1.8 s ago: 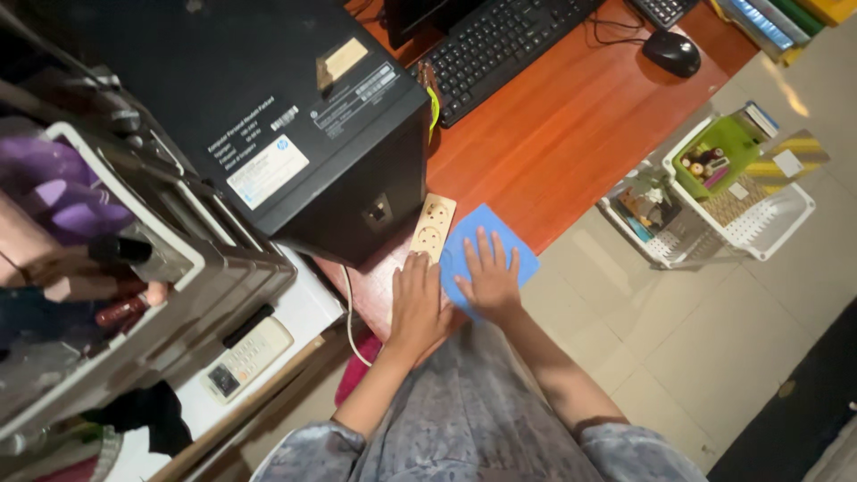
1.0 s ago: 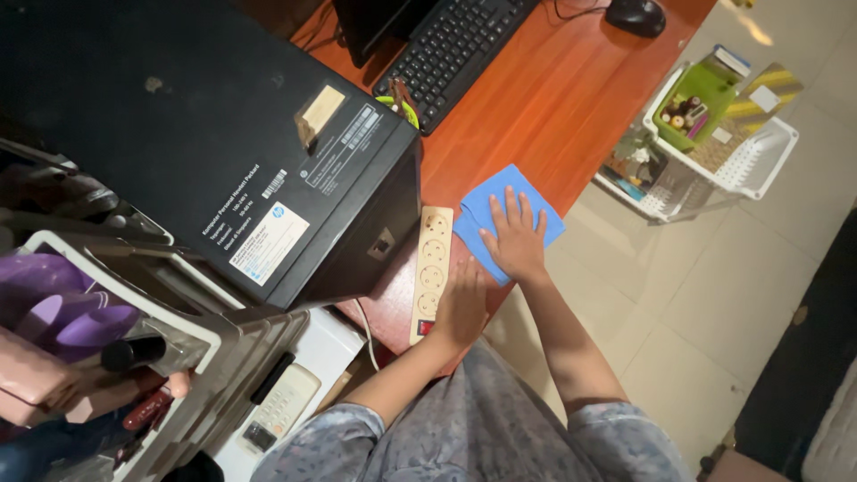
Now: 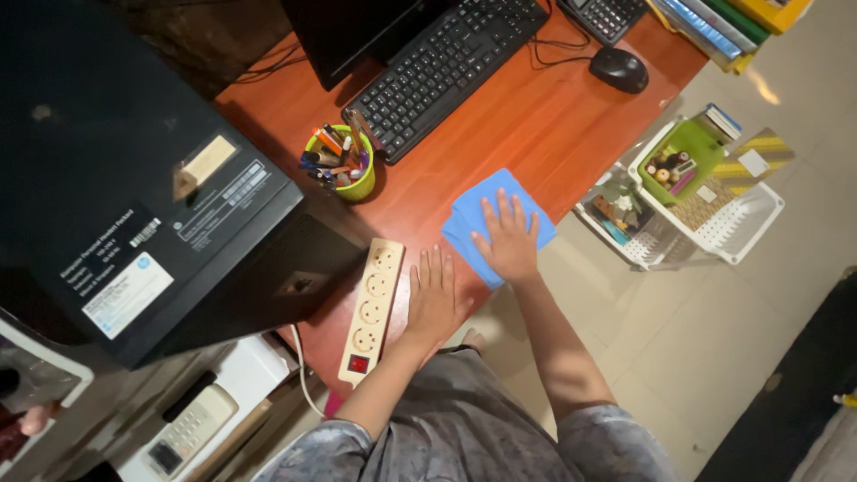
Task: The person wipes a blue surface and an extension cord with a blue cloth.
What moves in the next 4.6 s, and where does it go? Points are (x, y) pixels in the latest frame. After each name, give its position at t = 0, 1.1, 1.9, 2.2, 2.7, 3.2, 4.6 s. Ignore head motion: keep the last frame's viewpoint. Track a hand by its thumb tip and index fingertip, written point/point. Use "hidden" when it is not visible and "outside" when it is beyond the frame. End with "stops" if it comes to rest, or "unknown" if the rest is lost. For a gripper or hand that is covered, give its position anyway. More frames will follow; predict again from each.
blue cloth: (498, 226) (498, 218) (461, 277) (477, 252) (518, 202) (511, 229) (559, 134)
left hand: (470, 300)/(445, 254) (469, 297)/(443, 255) (433, 339)/(411, 288) (447, 318)/(420, 266) (475, 281)/(439, 235) (479, 267)/(446, 228) (503, 210)/(477, 174)
right hand: (472, 235)/(486, 200) (468, 233)/(483, 191) (426, 289)/(450, 250) (441, 258)/(470, 223) (484, 207)/(515, 173) (479, 248)/(497, 204) (530, 146)/(547, 108)

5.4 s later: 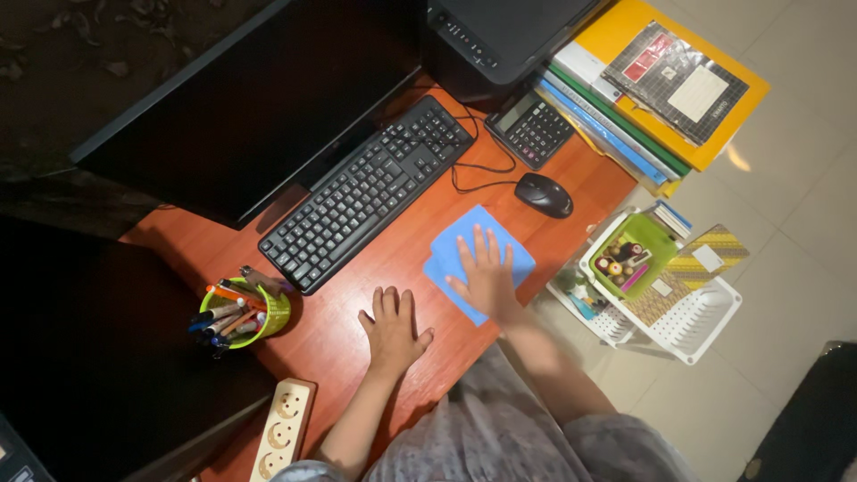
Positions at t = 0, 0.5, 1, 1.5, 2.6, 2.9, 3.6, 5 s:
blue cloth: (479, 262) (461, 267) (453, 284) (453, 276) (447, 230) (461, 264) (467, 289) (467, 260)
left hand: (430, 336)/(406, 294) (434, 273)/(419, 263) (383, 307)/(374, 299) (446, 315)/(408, 277) (441, 273)/(407, 236) (453, 306)/(421, 267) (460, 331)/(428, 289) (464, 303)/(425, 269)
right hand: (448, 279)/(461, 238) (455, 264)/(453, 240) (521, 241)/(524, 232) (463, 283)/(463, 246) (454, 237)/(456, 201) (470, 271)/(473, 233) (476, 294)/(481, 259) (478, 262)/(473, 228)

